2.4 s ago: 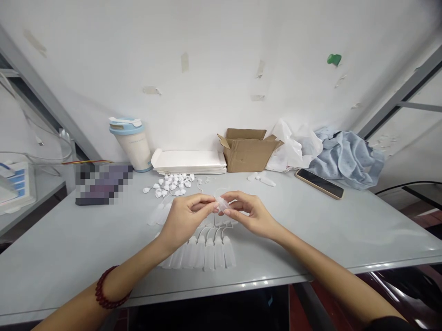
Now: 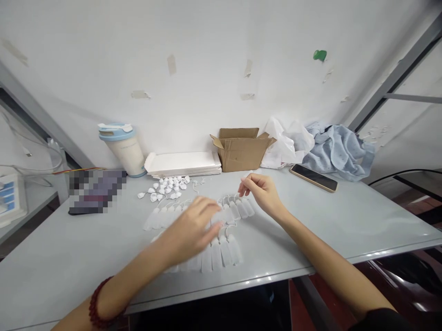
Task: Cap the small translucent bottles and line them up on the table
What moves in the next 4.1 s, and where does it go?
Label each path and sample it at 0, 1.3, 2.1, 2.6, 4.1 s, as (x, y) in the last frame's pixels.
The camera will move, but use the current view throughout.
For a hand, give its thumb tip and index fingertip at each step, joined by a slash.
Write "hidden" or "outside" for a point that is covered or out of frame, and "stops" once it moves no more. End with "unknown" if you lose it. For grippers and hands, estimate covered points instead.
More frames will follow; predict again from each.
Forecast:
small translucent bottle: hidden (259, 180) (252, 178) (251, 178) (224, 208)
thin translucent cap tether: hidden hidden hidden (193, 191) (215, 200)
left hand: (219, 222)/(224, 214) (189, 181)/(196, 179) (190, 182)/(195, 184) (187, 193)/(196, 194) (218, 204)/(220, 206)
right hand: (242, 178)/(243, 192) (258, 182)/(259, 180) (248, 179)/(247, 176) (247, 180)/(244, 177) (219, 214)/(217, 204)

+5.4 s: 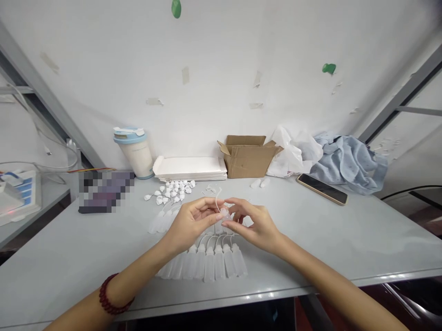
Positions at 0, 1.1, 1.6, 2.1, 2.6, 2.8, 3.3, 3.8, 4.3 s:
small translucent bottle: (227, 214) (231, 223) (253, 217) stops
small translucent bottle: (265, 182) (265, 182) (266, 182) (266, 182) (266, 182) (264, 184) (266, 188) (236, 201) (225, 213)
thin translucent cap tether: (218, 200) (231, 206) (247, 203) (247, 203) (247, 203) (247, 203) (247, 203) hidden hidden
thin translucent cap tether: hidden hidden hidden hidden hidden (211, 189) (211, 189) (213, 190) (220, 201)
left hand: (224, 213)/(225, 204) (234, 231)/(237, 213) (259, 274)/(256, 248) (252, 270)/(248, 252) (216, 198)/(217, 201) (199, 186)/(204, 190) (207, 187)/(209, 190) (210, 197)/(213, 199) (213, 210)/(226, 207)
right hand: (224, 225)/(224, 203) (227, 217)/(234, 213) (266, 169)/(258, 195) (257, 175)/(259, 189) (270, 184)/(261, 178) (271, 187)/(260, 183) (275, 191)/(263, 188) (236, 204)/(232, 200) (225, 221)/(218, 206)

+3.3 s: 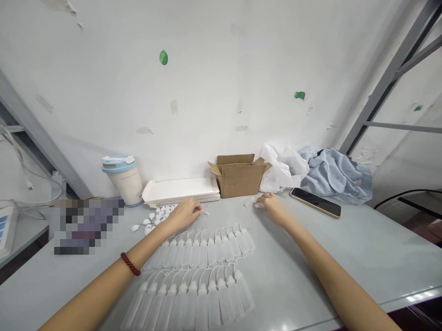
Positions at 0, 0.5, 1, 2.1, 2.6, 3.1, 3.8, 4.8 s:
small translucent bottle: (260, 205) (228, 225) (218, 240) (220, 248) (251, 239) stops
thin translucent cap tether: (204, 212) (204, 215) (211, 228) (218, 231) (242, 222) (242, 225) (242, 225) hidden
thin translucent cap tether: hidden hidden (206, 213) (206, 213) (206, 213) (206, 213) (207, 212) (200, 225)
left hand: (199, 211)/(201, 213) (200, 224)/(204, 225) (203, 239)/(217, 235) (218, 255)/(225, 237) (264, 310)/(260, 281) (254, 311)/(252, 292) (202, 213)/(208, 216) (203, 222)/(200, 239)
right hand: (269, 209)/(257, 206) (228, 230)/(224, 225) (217, 250)/(209, 233) (217, 248)/(216, 242) (240, 200)/(246, 214) (255, 200)/(248, 196) (257, 212)/(243, 208) (243, 210)/(240, 207)

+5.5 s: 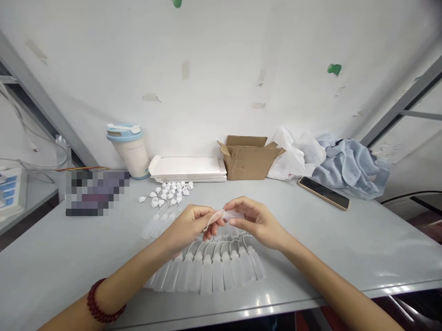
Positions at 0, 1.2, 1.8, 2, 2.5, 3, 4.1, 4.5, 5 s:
thin translucent cap tether: (212, 218) (218, 222) (215, 228) (213, 227) (211, 218) (210, 212) (216, 198) (219, 198) (211, 202)
white needle-tip cap: hidden hidden hidden hidden hidden hidden (177, 190) (217, 227) (216, 212)
left hand: (225, 211)/(223, 229) (222, 215)/(222, 217) (228, 221)/(227, 225) (227, 219)/(226, 224) (224, 216)/(227, 218) (221, 217)/(222, 225) (179, 192)/(181, 192) (216, 224)/(219, 224) (218, 211)/(220, 210)
right hand: (230, 220)/(226, 211) (230, 223)/(222, 212) (228, 231)/(222, 207) (226, 228)/(222, 210) (227, 226)/(218, 207) (227, 225)/(217, 209) (230, 213)/(226, 204) (228, 213)/(225, 203) (224, 224)/(219, 214)

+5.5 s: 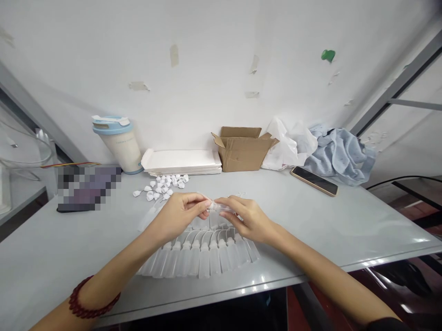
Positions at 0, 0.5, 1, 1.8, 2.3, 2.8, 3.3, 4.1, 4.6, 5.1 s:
small translucent bottle: (223, 208) (225, 207) (228, 206) (226, 208) (227, 200) (228, 206) (228, 206) (231, 191) (238, 178) (237, 180)
white needle-tip cap: (210, 203) (212, 206) (214, 206) (215, 210) (213, 201) (215, 207) (216, 209) (222, 190) (231, 177) (230, 179)
left hand: (212, 201)/(213, 210) (213, 205)/(216, 212) (216, 209)/(222, 208) (217, 208)/(213, 226) (216, 204)/(218, 209) (218, 211)/(208, 235) (219, 209)/(214, 231) (188, 193)/(192, 191) unknown
right hand: (223, 213)/(213, 204) (225, 211)/(214, 205) (227, 205)/(219, 200) (227, 206)/(219, 203) (228, 201)/(221, 198) (230, 205)/(222, 208) (231, 206)/(221, 204) (235, 186)/(229, 188) (240, 182)/(242, 179) (245, 180)/(247, 184)

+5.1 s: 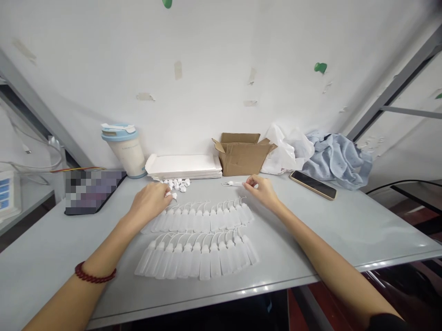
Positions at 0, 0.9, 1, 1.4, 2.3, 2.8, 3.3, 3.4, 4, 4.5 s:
small translucent bottle: (250, 212) (249, 212) (249, 212) (250, 205) (229, 210) stops
thin translucent cap tether: hidden (241, 201) (241, 201) (242, 197) (221, 202) stops
white needle-tip cap: (174, 196) (184, 194) (185, 195) (189, 195) (212, 211) (213, 212) (211, 207) (211, 207) (212, 210) (216, 214)
left hand: (170, 194)/(170, 195) (184, 195)/(184, 194) (185, 196)/(185, 196) (191, 197)/(190, 197) (216, 209)/(215, 210) (215, 211)/(215, 213) (214, 204)/(210, 215) (215, 204)/(210, 221) (216, 208)/(216, 216) (219, 216)/(222, 218)
right hand: (244, 184)/(247, 187) (249, 211)/(258, 215) (249, 211)/(259, 214) (248, 206)/(256, 207) (229, 212)/(225, 212) (222, 216)/(224, 212) (222, 215)/(224, 209) (221, 215)/(224, 209) (221, 217)/(223, 209) (225, 203)/(234, 222)

